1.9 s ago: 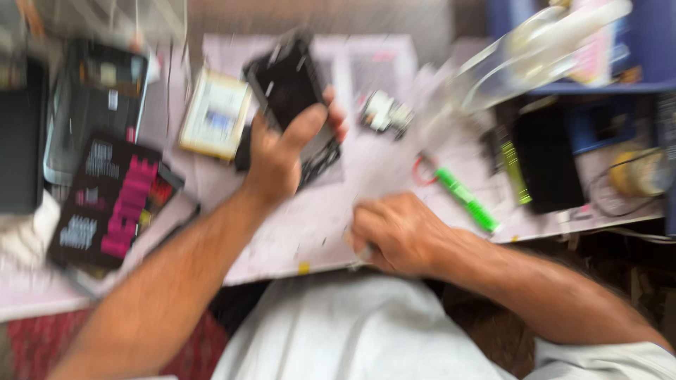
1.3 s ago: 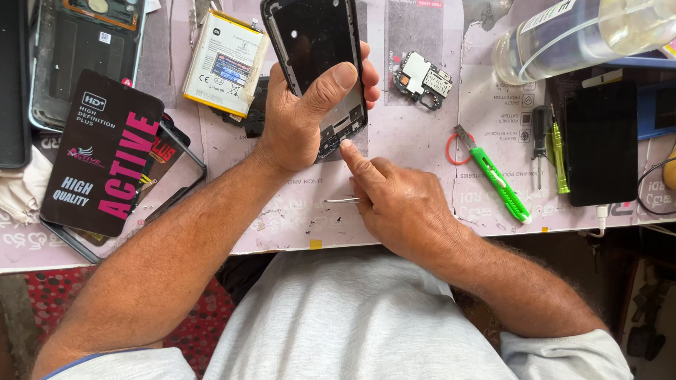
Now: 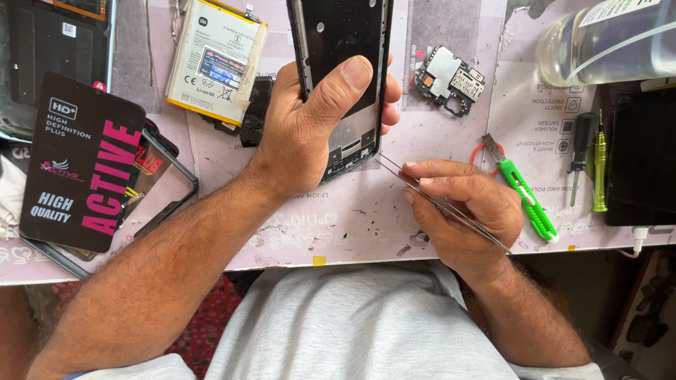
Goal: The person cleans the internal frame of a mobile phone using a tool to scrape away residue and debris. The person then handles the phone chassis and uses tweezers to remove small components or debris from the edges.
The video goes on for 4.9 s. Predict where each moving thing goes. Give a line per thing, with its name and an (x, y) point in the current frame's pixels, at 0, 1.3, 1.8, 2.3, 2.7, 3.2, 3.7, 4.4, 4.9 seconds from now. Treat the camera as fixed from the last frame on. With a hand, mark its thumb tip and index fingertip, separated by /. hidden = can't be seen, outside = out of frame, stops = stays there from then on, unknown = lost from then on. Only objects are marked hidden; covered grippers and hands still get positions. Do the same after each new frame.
metal tweezers: (444, 204) (458, 171) (464, 166) (497, 166) (395, 191) (448, 198) (516, 208) (463, 173) (460, 164)
left hand: (354, 68)/(391, 77) (355, 75)/(388, 85) (357, 82)/(387, 93) (354, 82)/(383, 93) (355, 81)/(382, 87) (351, 82)/(377, 104) (331, 80)/(382, 103) (339, 59)/(385, 89) (346, 64)/(385, 92)
right hand: (409, 192)/(424, 186) (419, 165)/(438, 162) (427, 159)/(442, 159) (455, 159)/(458, 156) (375, 175)/(370, 161) (375, 256)/(394, 252) (487, 202)/(435, 198) (422, 172)/(435, 161) (422, 165)/(440, 158)

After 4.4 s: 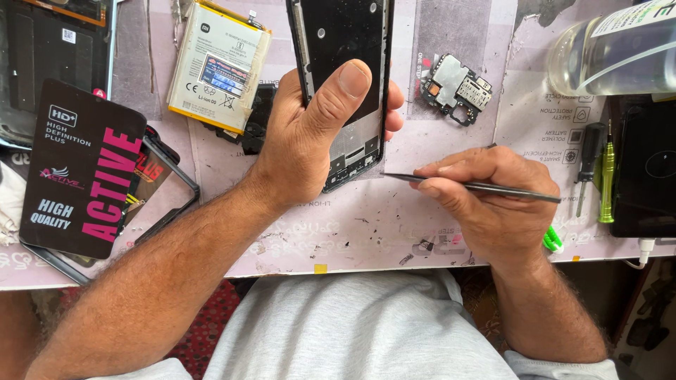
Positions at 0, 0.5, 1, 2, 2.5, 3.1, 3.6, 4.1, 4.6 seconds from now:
metal tweezers: (471, 186) (468, 176) (469, 181) (465, 183) (468, 178) (467, 183) (467, 177) (466, 178) (452, 185)
left hand: (348, 75)/(393, 100) (356, 81)/(394, 103) (358, 77)/(393, 103) (357, 75)/(389, 102) (358, 76)/(388, 105) (362, 77)/(391, 105) (361, 76)/(389, 107) (354, 79)/(386, 107) (353, 77)/(383, 108)
right hand: (429, 183)/(443, 173) (428, 175)/(447, 169) (424, 175)/(444, 176) (421, 175)/(442, 176) (424, 170)/(445, 171) (421, 175)/(443, 174) (424, 168)/(448, 169) (421, 170)/(445, 170) (413, 182)/(430, 173)

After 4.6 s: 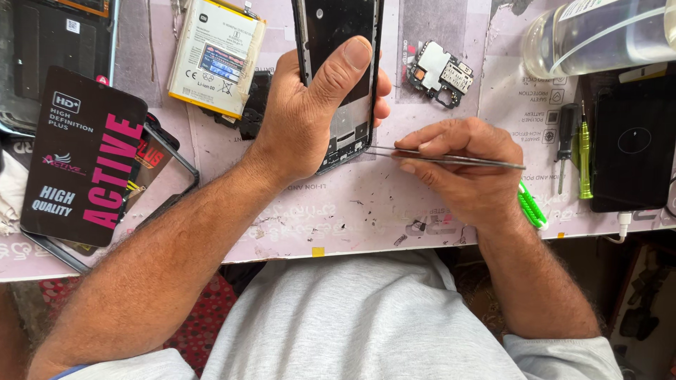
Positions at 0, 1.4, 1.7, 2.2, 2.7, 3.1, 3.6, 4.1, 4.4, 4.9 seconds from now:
black phone chassis: (338, 58) (335, 54) (338, 52) (337, 60) (323, 53) (326, 53) (330, 53) stops
metal tweezers: (446, 158) (477, 128) stops
green utility knife: (529, 204) (529, 204) (515, 172) (473, 208) (517, 174) (463, 234) (467, 187) (465, 185) (469, 172) (471, 171)
left hand: (354, 48)/(380, 86) (354, 37)/(372, 61) (352, 36)/(374, 63) (351, 41)/(374, 71) (337, 49)/(364, 78) (350, 45)/(368, 74) (357, 51)/(371, 73) (356, 48)/(370, 70) (353, 43)/(370, 68) (360, 47)/(371, 73)
right hand: (409, 162)/(425, 151) (503, 164)/(517, 136) (508, 168)/(525, 141) (450, 197)/(446, 182) (478, 212)/(503, 154) (417, 201)/(408, 178) (402, 170)/(407, 152) (397, 168)/(399, 150) (401, 160)/(403, 139) (403, 156)/(406, 140)

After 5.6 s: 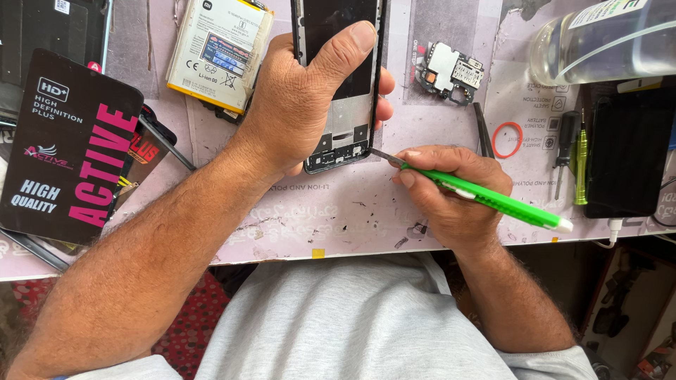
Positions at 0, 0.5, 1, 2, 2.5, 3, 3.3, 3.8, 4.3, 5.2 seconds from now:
black phone chassis: (339, 61) (339, 60) (313, 67) (312, 63) (311, 62) (309, 62) (311, 62) (310, 62) (313, 77) (295, 173)
green utility knife: (472, 190) (472, 187) (473, 183) (467, 185) (469, 178) (473, 170) (477, 167) (475, 167) (475, 176) (472, 189)
left hand: (363, 32)/(376, 60) (364, 36)/(377, 66) (353, 79)/(359, 54) (352, 73)/(357, 46) (351, 75)/(357, 46) (350, 74)/(356, 46) (351, 73)/(357, 49) (348, 71)/(354, 48) (373, 113)/(353, 59) (363, 212)/(315, 139)
right hand: (408, 170)/(411, 156) (407, 168)/(412, 154) (405, 153)/(418, 144) (400, 154)/(414, 145) (398, 149)/(414, 137) (398, 142)/(416, 134) (401, 143)/(417, 135) (399, 143)/(417, 136) (401, 150)/(420, 142) (397, 173)/(413, 165)

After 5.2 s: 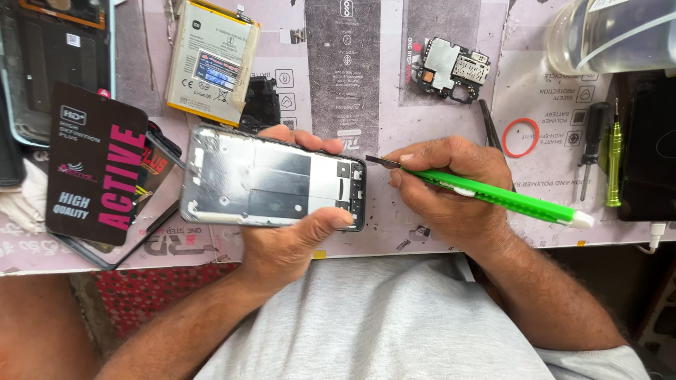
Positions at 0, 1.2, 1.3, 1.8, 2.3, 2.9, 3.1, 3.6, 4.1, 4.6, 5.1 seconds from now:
black phone chassis: (275, 179) (274, 170) (274, 169) (271, 164) (270, 173) (270, 178) (271, 174) (271, 172) stops
green utility knife: (481, 191) (475, 178) (475, 177) (481, 174) (488, 202) (480, 217) (479, 209) (477, 208) stops
left hand: (344, 221)/(299, 140) (347, 215)/(303, 142) (347, 214)/(304, 140) (335, 184)/(306, 135) (299, 185)/(312, 141) (297, 189)/(316, 146) (293, 182)/(317, 144) (292, 179)/(319, 146) (290, 177)/(318, 143) stops
right hand: (397, 171)/(413, 163) (392, 164)/(405, 157) (394, 164)/(406, 158) (398, 169)/(406, 161) (407, 209)/(416, 198) (403, 211)/(410, 203) (403, 212)/(411, 204) (402, 214)/(412, 205) (403, 210)/(414, 202) (405, 209)/(413, 201) (406, 210)/(419, 200)

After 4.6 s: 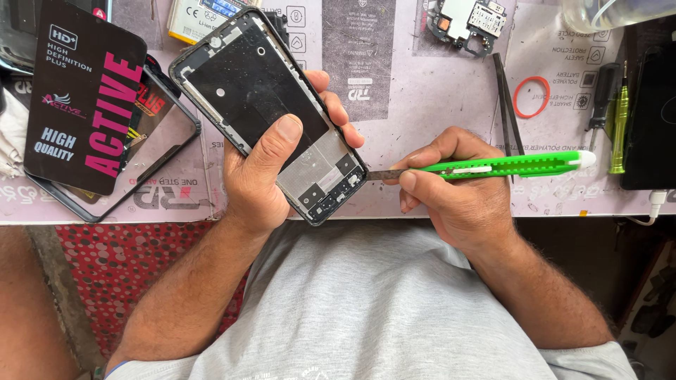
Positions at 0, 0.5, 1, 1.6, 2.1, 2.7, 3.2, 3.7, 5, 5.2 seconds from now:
black phone chassis: (268, 116) (269, 115) (270, 114) (269, 113) (266, 115) (257, 136) (259, 157) (242, 155) (252, 122) (254, 125)
green utility knife: (484, 168) (485, 168) (487, 170) (484, 168) (547, 179) (428, 107) (428, 107) (428, 107) (428, 107) (438, 166)
left hand: (290, 122)/(317, 88) (292, 122)/(321, 90) (294, 123)/(322, 90) (292, 122)/(321, 90) (295, 126)/(317, 88) (321, 158)/(294, 91) (331, 181)/(318, 120) (313, 186)/(296, 118) (237, 123)/(280, 56) (238, 122)/(280, 55)
right hand: (410, 176)/(418, 167) (411, 176)/(424, 166) (409, 176)/(421, 165) (407, 180)/(418, 171) (442, 156)/(458, 148) (370, 158)/(384, 147) (359, 130)/(366, 134) (374, 130)/(384, 137) (414, 159)/(440, 125) (429, 146)/(447, 101)

